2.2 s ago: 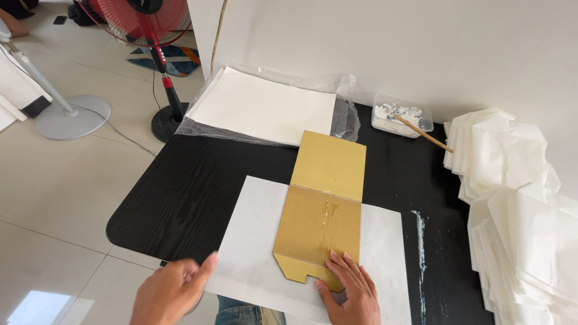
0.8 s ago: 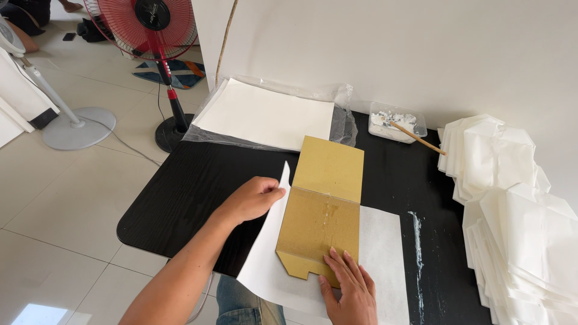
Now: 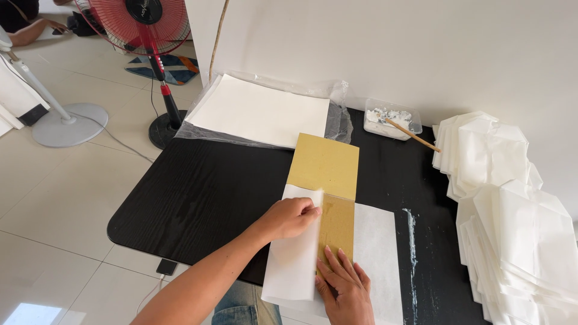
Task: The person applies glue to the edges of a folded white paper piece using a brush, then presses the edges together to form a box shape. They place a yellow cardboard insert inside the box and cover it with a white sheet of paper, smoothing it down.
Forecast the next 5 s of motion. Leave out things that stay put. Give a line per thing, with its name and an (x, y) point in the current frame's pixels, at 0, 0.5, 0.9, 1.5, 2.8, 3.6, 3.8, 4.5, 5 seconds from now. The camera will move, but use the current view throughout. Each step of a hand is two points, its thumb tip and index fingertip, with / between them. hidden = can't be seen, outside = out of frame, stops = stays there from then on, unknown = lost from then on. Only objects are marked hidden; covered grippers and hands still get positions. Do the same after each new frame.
white paper sheet: (316, 255) (314, 257) (318, 256) (318, 254) (320, 253) (321, 254) (322, 253) (329, 255) (334, 255)
left hand: (319, 210)/(299, 218) (292, 232)/(287, 202) (297, 242)/(291, 203) (296, 266)/(295, 207) (281, 305)/(284, 253) (293, 273)/(304, 228) (299, 276)/(313, 214) (304, 271)/(318, 201) (305, 273)/(320, 198)
right hand: (318, 277)/(317, 260) (317, 279)/(315, 261) (322, 284)/(315, 265) (320, 285)/(316, 264) (314, 213)/(330, 210) (319, 214)/(326, 210) (320, 215)/(327, 211) (362, 213)/(373, 205) (388, 220)/(394, 234)

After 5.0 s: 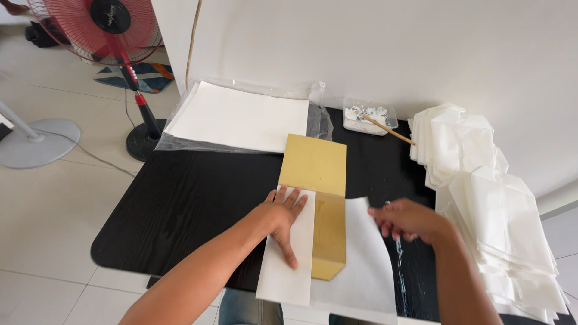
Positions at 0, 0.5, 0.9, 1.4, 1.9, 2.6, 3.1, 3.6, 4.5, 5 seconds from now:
white paper sheet: (323, 253) (322, 251) (324, 256) (309, 256) (312, 252) (309, 251) (312, 250) (312, 243) (312, 237) (317, 247)
yellow cardboard insert: (318, 197) (317, 194) (318, 199) (321, 200) (314, 171) (319, 171) (317, 171) (317, 165) (316, 159) (321, 186)
left hand: (297, 274)/(306, 198) (291, 266)/(305, 197) (294, 270)/(305, 198) (307, 255)/(305, 205) (309, 253)/(310, 200) (316, 254)/(322, 215) (323, 255)/(316, 203) (324, 245)/(312, 198) (320, 239)/(313, 189) (321, 219)/(313, 191)
right hand: (372, 214)/(379, 227) (356, 230)/(370, 205) (365, 223)/(389, 240) (327, 225)/(325, 237) (317, 226)/(332, 241) (323, 258)/(319, 251) (325, 269)/(329, 241) (343, 238)/(347, 217) (330, 313)/(339, 260) (369, 286)/(382, 270)

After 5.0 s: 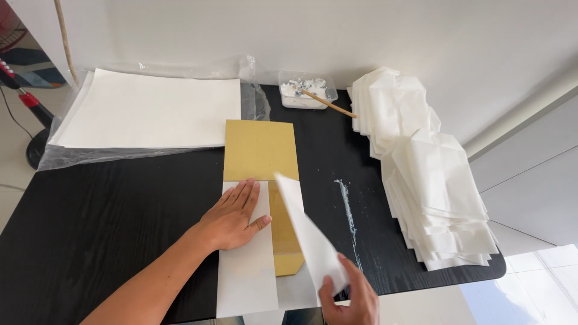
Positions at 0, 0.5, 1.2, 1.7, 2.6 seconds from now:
white paper sheet: (269, 248) (286, 249) (292, 245) (289, 235) (288, 218)
yellow cardboard insert: (265, 179) (277, 191) (268, 173) (265, 169) (267, 167)
wooden glue brush: (329, 103) (329, 103) (329, 103) (329, 103) (337, 92)
left hand: (269, 217)/(257, 185) (271, 225)/(264, 188) (316, 227)/(319, 194) (316, 227)/(324, 200) (320, 223)/(328, 197)
right hand: (329, 278)/(340, 257) (339, 288)/(342, 277) (376, 274)/(386, 266) (358, 120)/(381, 113) (353, 92)/(346, 90)

